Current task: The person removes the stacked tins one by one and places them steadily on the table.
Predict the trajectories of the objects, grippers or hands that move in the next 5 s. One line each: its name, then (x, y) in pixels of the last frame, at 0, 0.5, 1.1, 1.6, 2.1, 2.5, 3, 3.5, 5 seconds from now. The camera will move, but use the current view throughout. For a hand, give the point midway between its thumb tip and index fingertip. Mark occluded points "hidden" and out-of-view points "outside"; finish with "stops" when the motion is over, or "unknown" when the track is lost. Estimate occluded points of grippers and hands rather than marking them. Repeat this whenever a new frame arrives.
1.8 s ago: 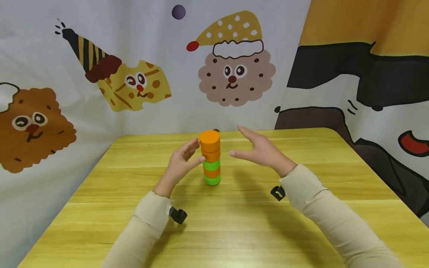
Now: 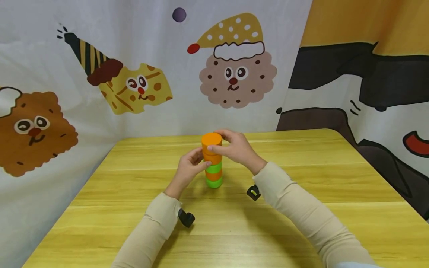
round orange tin: (212, 143) (219, 137) (232, 141) (235, 154) (236, 164) (236, 168) (236, 174) stops
right hand: (209, 140) (218, 135) (231, 141) (234, 154) (236, 163) (236, 167) (236, 173) (235, 175) (219, 150)

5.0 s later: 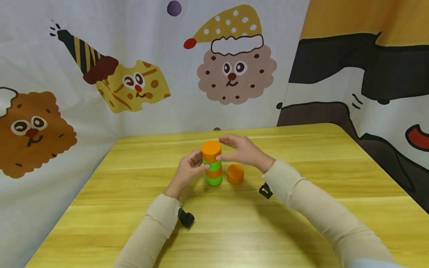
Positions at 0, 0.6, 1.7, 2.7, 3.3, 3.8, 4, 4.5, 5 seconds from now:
round orange tin: (211, 151) (212, 151) (217, 148) (241, 150) (251, 152) (254, 158) (254, 161) (255, 166) (256, 169)
right hand: (218, 148) (212, 148) (218, 146) (241, 149) (251, 153) (253, 159) (253, 161) (255, 166) (255, 170)

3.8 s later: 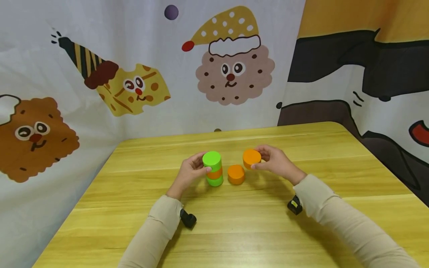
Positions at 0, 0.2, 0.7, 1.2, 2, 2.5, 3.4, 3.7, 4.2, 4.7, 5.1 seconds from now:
round orange tin: (252, 159) (252, 161) (253, 166) (254, 170) (253, 172) (254, 172) stops
left hand: (212, 161) (211, 161) (212, 161) (212, 160) (211, 160) (212, 161) (211, 166) (212, 169) stops
right hand: (253, 159) (253, 162) (255, 166) (255, 170) (256, 172) (256, 172) (237, 156) (221, 159) (211, 159) stops

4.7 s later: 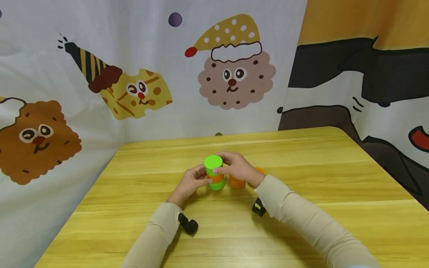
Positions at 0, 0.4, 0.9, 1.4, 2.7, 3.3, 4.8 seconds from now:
round green tin: (214, 165) (214, 165) (215, 163) (224, 160) (273, 162) (275, 168) (273, 170)
right hand: (213, 164) (213, 164) (213, 163) (222, 160) (273, 162) (277, 168) (277, 163)

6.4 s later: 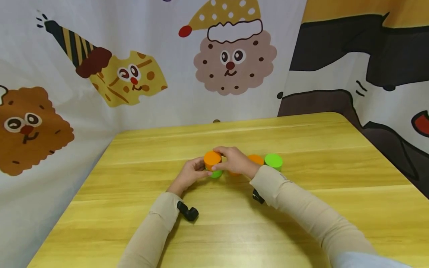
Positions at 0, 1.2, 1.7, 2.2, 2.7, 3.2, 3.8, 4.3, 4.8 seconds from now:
round orange tin: (212, 161) (227, 156) (241, 154) (251, 153) (264, 153) (286, 154) (294, 155) (294, 161) (293, 162)
right hand: (213, 159) (226, 154) (241, 152) (252, 151) (266, 152) (288, 152) (297, 153) (295, 159) (293, 161)

